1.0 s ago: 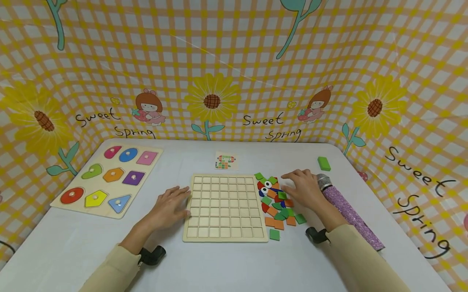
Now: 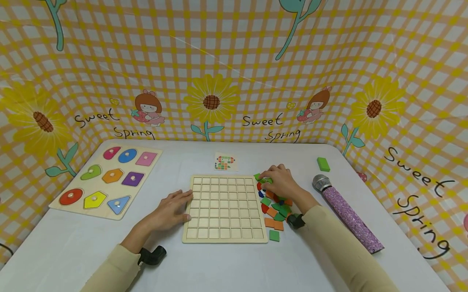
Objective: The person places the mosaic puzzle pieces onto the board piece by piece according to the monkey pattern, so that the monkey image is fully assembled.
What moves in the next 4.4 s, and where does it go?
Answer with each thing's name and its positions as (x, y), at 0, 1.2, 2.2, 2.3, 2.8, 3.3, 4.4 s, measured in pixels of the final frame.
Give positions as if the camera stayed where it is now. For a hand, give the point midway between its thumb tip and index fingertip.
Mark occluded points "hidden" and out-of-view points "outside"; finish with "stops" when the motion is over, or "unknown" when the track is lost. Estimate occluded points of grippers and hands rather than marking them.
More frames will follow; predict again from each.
red quarter-circle tile: (260, 187) (260, 186) (262, 188) (261, 188) (238, 185) (213, 186) (206, 188)
right hand: (272, 181) (270, 184) (274, 186) (273, 186) (251, 185) (228, 186) (220, 188)

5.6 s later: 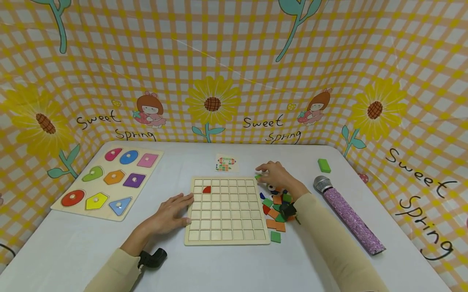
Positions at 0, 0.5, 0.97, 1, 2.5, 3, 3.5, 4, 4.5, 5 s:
light green square tile: (259, 178) (260, 179) (261, 179) (261, 179) (217, 188) stops
right hand: (269, 174) (272, 177) (274, 178) (274, 178) (231, 188) (230, 190) (230, 189) (249, 181) (280, 178) (289, 182)

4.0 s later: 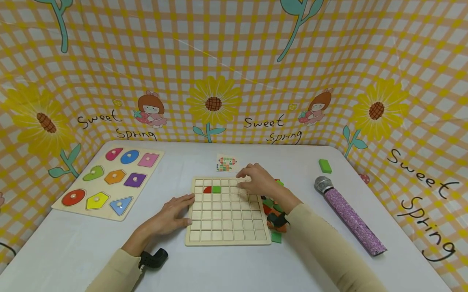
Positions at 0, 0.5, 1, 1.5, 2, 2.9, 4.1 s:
light green square tile: (279, 183) (279, 183) (279, 183) (279, 183) (279, 183) (235, 188) (225, 190)
right hand: (249, 181) (281, 178) (289, 182) (290, 183) (291, 183) (249, 187) (239, 190)

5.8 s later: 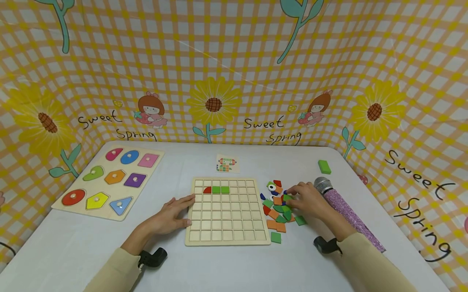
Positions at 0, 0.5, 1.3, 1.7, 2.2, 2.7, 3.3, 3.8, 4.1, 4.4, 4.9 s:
light green square tile: (287, 198) (287, 198) (287, 199) (287, 199) (287, 199) (288, 198) (288, 198) (282, 194) (258, 189) (239, 189) (235, 190)
right hand: (298, 197) (301, 199) (302, 203) (302, 207) (303, 206) (301, 200) (302, 198) (295, 194) (273, 189) (253, 188) (249, 189)

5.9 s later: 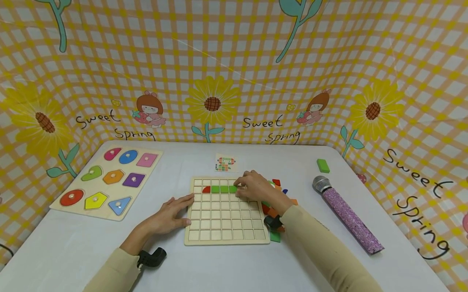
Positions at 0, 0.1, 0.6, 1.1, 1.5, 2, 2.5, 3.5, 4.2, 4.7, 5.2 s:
red quarter-circle tile: hidden hidden hidden (282, 198) (282, 198) (282, 198) (280, 196) (283, 197) (244, 188) stops
right hand: (247, 190) (247, 189) (265, 181) (289, 183) (296, 192) (293, 195) (290, 196) (292, 196) (255, 188) (251, 189) (250, 188)

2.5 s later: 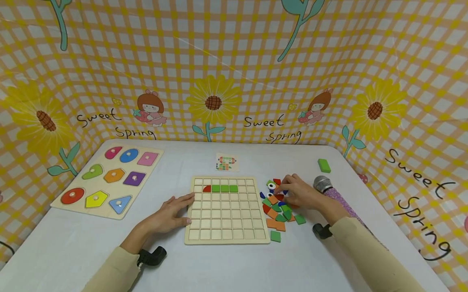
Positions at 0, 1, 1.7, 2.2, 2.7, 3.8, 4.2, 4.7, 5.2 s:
red quarter-circle tile: (281, 196) (284, 196) (244, 187) stops
right hand: (290, 196) (293, 196) (255, 188) (251, 188) (251, 188) (252, 187) (260, 183) (272, 191) (275, 194)

